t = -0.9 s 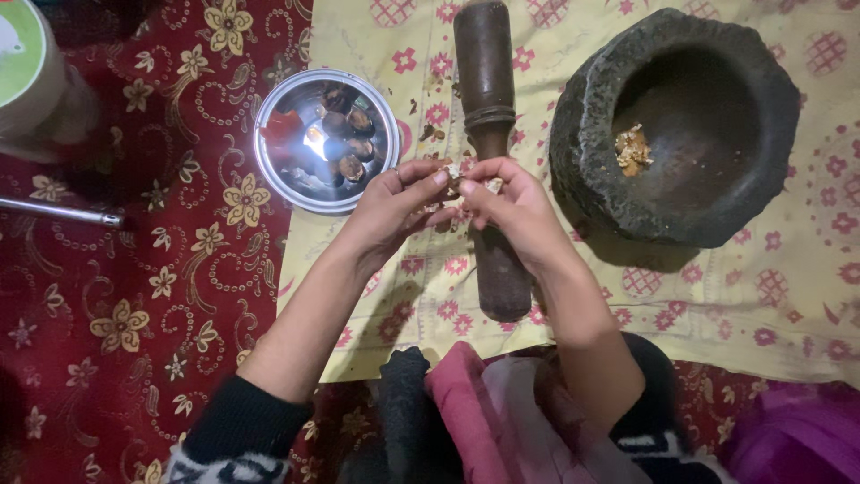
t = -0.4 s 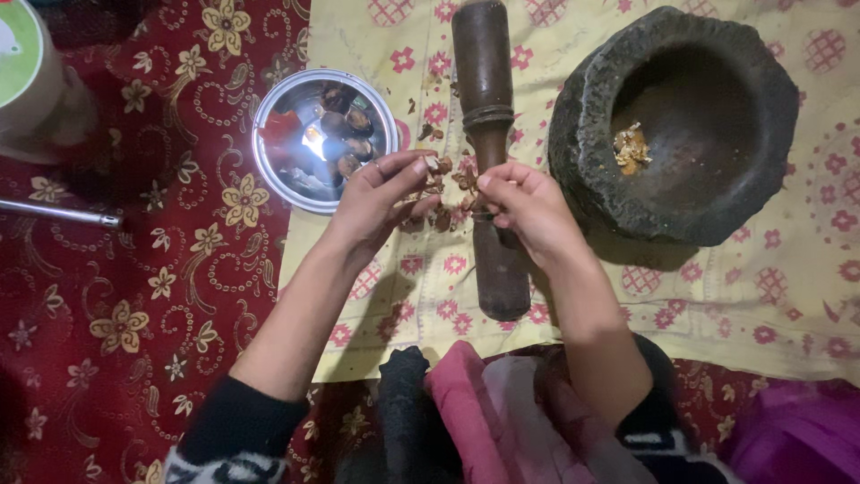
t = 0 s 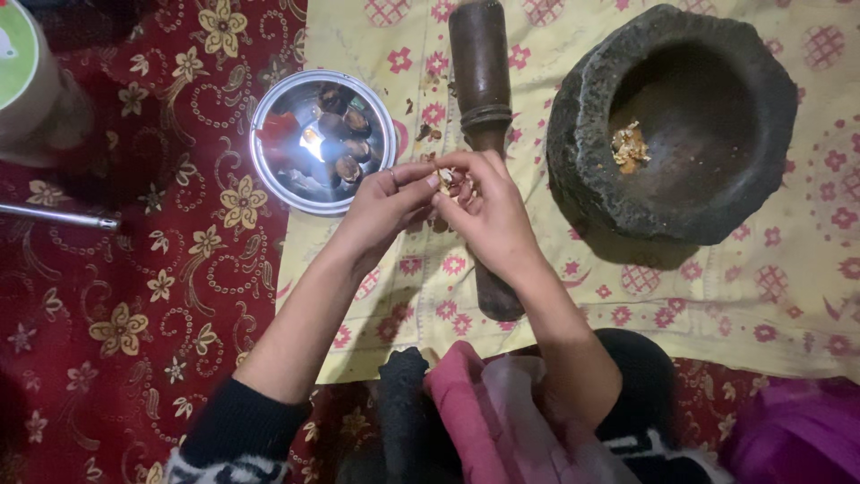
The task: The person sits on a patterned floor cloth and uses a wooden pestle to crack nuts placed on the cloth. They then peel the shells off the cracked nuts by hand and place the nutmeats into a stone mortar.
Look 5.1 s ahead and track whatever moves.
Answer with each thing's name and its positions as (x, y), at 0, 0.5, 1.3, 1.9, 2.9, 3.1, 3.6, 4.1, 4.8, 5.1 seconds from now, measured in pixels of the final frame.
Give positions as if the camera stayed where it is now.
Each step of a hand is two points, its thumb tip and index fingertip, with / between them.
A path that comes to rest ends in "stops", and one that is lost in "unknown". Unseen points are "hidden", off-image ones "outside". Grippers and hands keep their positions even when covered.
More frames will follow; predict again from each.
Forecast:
dark wooden pestle: (489, 152) (489, 152) (489, 152) (489, 152) (493, 150) (491, 126) (483, 131) (438, 153) (488, 132) (488, 132)
cracked walnut: (449, 180) (444, 164) (474, 165) (457, 152) outside outside outside outside outside outside
left hand: (433, 179)/(448, 171) (418, 184)/(427, 168) (435, 190)/(421, 164) (448, 179)/(434, 148) (410, 84)/(406, 73) (384, 81)/(380, 72) (376, 82)/(371, 71) (367, 80)/(363, 68) (432, 67)/(424, 41) (432, 69)/(421, 51)
right hand: (438, 200)/(442, 166) (452, 186)/(455, 161) (735, 130)/(740, 100) (454, 171)/(453, 159) (478, 160)/(495, 154) (474, 137)/(500, 112) (463, 135)/(495, 113) (421, 156)/(454, 133) (493, 128)/(527, 91) (479, 129)/(495, 96)

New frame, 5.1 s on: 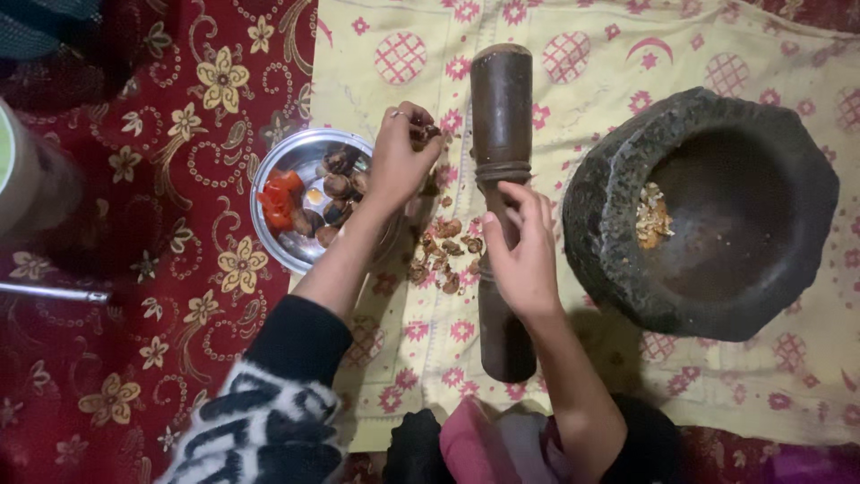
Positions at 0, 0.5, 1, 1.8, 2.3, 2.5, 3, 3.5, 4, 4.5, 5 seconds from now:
cracked walnut: (422, 134) (444, 371) (432, 397) (444, 375) (446, 367) (444, 378) (436, 400) (432, 395) (444, 360) hidden hidden
pale walnut kernel pieces: hidden hidden hidden hidden hidden hidden hidden hidden (479, 253) (665, 240) (643, 209)
left hand: (438, 140)/(427, 121) (431, 246)/(447, 221) (430, 261)/(447, 244) (435, 264)/(448, 250) (437, 267)/(448, 251) (443, 271)/(450, 254) (433, 261)/(438, 252) (432, 255)/(438, 255) (431, 255)/(435, 254) (486, 276)/(480, 280) (440, 257)/(442, 256)
right hand: (488, 217)/(505, 183) (454, 269)/(455, 237) (441, 283)/(453, 262) (453, 285)/(460, 261) (490, 261)/(487, 255) (463, 270)/(463, 256) (449, 286)/(444, 262) (446, 287)/(453, 276) (496, 273)/(497, 261) (750, 261)/(717, 242) (575, 244)/(566, 232)

